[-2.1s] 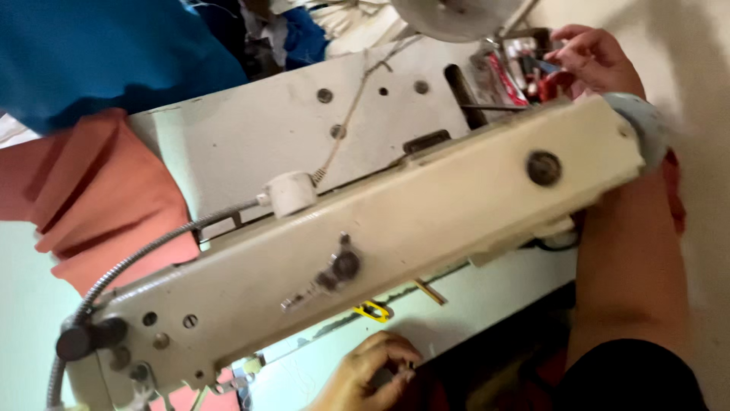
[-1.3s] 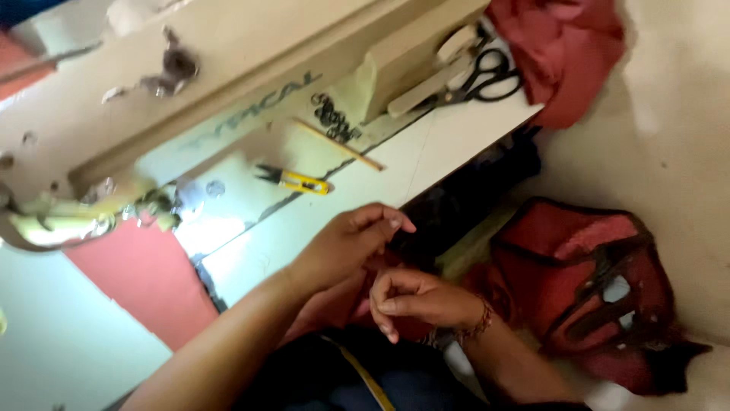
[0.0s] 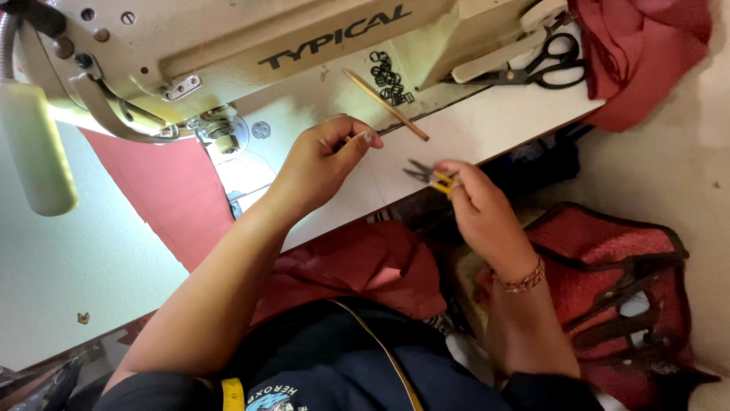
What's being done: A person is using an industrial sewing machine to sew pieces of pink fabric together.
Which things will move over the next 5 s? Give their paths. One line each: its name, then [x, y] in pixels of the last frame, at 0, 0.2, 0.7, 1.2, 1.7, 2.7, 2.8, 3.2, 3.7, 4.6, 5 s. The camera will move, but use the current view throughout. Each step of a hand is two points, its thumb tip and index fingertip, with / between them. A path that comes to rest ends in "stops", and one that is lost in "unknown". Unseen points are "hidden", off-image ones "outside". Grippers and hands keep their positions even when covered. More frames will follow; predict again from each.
yellow thread snips: [436, 179] [406, 183] [389, 171] [382, 155] [374, 138] stops
small metal bobbin: hidden hidden hidden hidden hidden [533, 181] [537, 183] [545, 188] [545, 168] [548, 169] [552, 167]
left hand: [369, 135]/[376, 142] [373, 137]/[378, 142] [374, 140]/[379, 146] [381, 145]/[385, 148] [409, 179]/[447, 169] [536, 183]/[542, 161] [542, 184]/[544, 163] [549, 188]/[549, 175] [548, 166]/[545, 153] stops
right hand: [453, 188]/[436, 161] [411, 188]/[417, 191] [398, 177]/[411, 184] [372, 156]/[368, 122] [624, 131]/[610, 130] [551, 210]/[546, 205] [554, 211]/[551, 204] [548, 206]/[546, 198] [543, 195]/[544, 193] [571, 166]/[571, 167] [574, 158]/[574, 161]

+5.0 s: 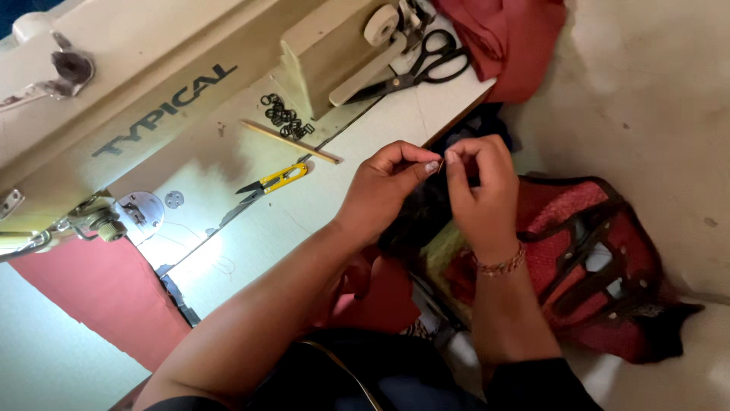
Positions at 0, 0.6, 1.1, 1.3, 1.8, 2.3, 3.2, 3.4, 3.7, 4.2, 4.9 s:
small metal bobbin: [439, 164] [433, 162] [447, 140] [449, 142] [459, 105] [462, 89] [450, 77] [461, 41] [457, 57] outside hidden
left hand: [435, 163]/[435, 154] [431, 159]/[428, 148] [436, 144]/[436, 144] [440, 137]/[441, 139] [437, 122]/[439, 119] [445, 98]/[446, 97] [441, 59]/[444, 62] [452, 56]/[436, 67] [449, 37]/[451, 34] [455, 21]/outside [453, 18]/outside
right hand: [451, 152]/[452, 155] [445, 167]/[449, 157] [448, 147]/[465, 134] [444, 152]/[460, 141] [454, 113]/[469, 101] [461, 94]/[472, 82] [455, 85]/[456, 74] [460, 50]/[468, 39] [460, 66]/[463, 56] outside [411, 1]/[422, 8]

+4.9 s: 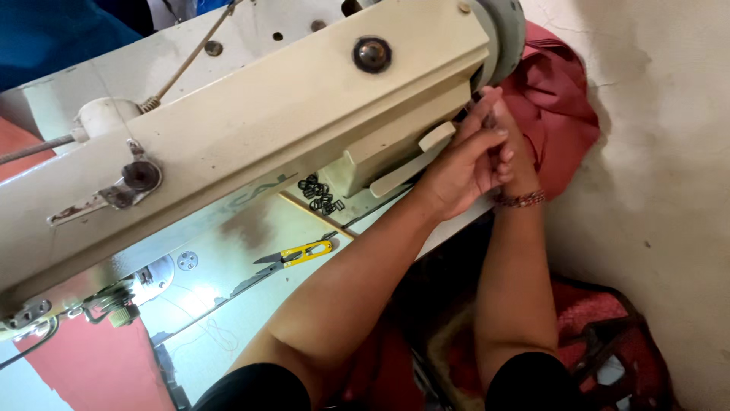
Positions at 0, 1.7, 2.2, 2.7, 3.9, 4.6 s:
pink fabric strip: [97, 360] [97, 360] [97, 360] [97, 360] [97, 360] [59, 343]
left hand: [504, 131]/[493, 92] [502, 134]/[494, 100] [504, 126]/[509, 146] [515, 137]/[520, 130] [166, 405]/[184, 371] [147, 369]/[123, 320]
right hand: [460, 101]/[470, 110] [506, 35]/[512, 24] unknown

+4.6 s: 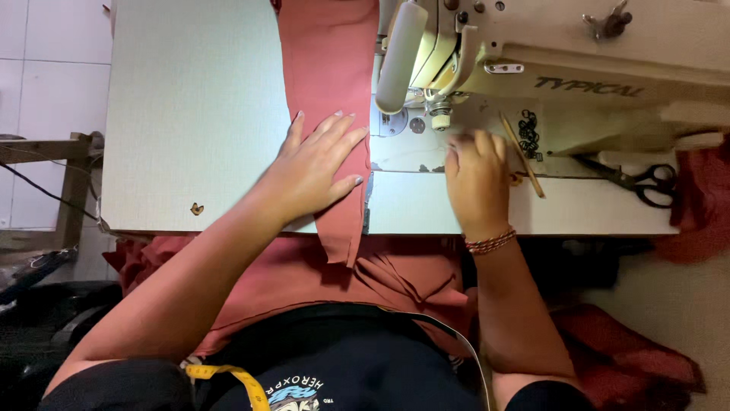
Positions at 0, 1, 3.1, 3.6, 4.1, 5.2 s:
pink fabric strip: [328, 120] [335, 117] [348, 128] [350, 131] [351, 131] [356, 132]
left hand: [359, 180]/[363, 134] [371, 159]/[372, 111] [382, 145]/[385, 91] [384, 147]/[384, 93] [384, 147]/[386, 90] [374, 220]/[379, 202]
right hand: [445, 151]/[444, 144] [391, 149]/[385, 138] unknown

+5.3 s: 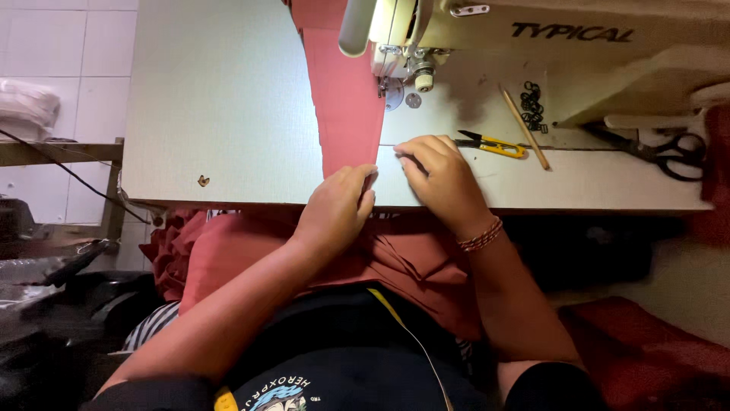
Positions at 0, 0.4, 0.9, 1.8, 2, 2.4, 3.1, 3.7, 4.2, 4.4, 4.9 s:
pink fabric strip: [348, 103] [347, 108] [343, 98] [344, 96] [344, 96] [344, 94] [344, 96] [344, 96] [344, 92] stops
left hand: [370, 192]/[374, 171] [368, 195]/[372, 170] [360, 157]/[372, 137] [368, 144]/[377, 131] [368, 142]/[376, 128] [365, 139]/[374, 127] [364, 139]/[372, 128] [365, 141]/[375, 130] [364, 136]/[377, 123] stops
right hand: [403, 158]/[396, 151] [389, 149]/[381, 142] [388, 159]/[374, 146] [386, 92]/[397, 84] [399, 105]/[401, 104] [398, 109]/[400, 103] [388, 112]/[408, 111] [448, 99]/[453, 93] [608, 151]/[634, 106] [603, 152]/[636, 108] [604, 158]/[620, 119]

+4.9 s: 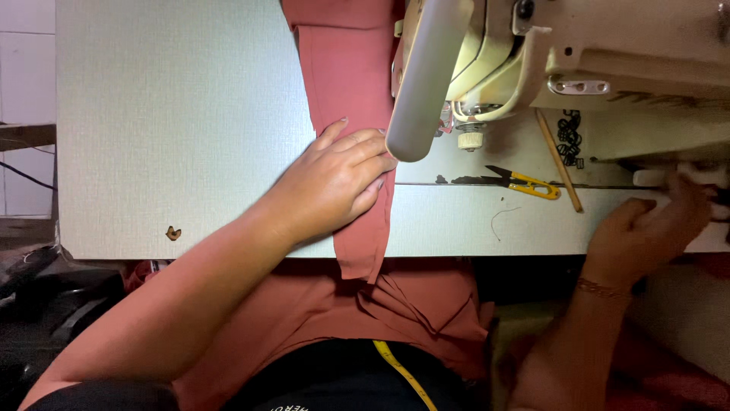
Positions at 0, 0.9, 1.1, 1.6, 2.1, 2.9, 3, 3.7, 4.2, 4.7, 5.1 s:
pink fabric strip: [351, 121] [354, 130] [358, 144] [356, 151] [358, 154] [359, 163] [359, 163] [355, 163] [352, 160] [349, 151] [353, 154]
left hand: [376, 181]/[394, 162] [366, 212]/[380, 184] [348, 241]/[360, 221] [352, 304]/[348, 292] [371, 275]/[369, 284] [382, 279]/[375, 288] [383, 277]/[373, 288] [377, 297]/[370, 268] [362, 273]/[363, 285] [370, 274]/[367, 281] [369, 271]/[368, 278]
right hand: [650, 214]/[680, 176] [537, 227]/[535, 212] [416, 271]/[413, 260] [384, 274]/[396, 261] [388, 275]/[392, 264] [389, 286]/[392, 288] [389, 288]/[390, 288] [385, 292]/[384, 284] [381, 289]/[379, 278] [385, 194]/[381, 187] [392, 236]/[395, 224]

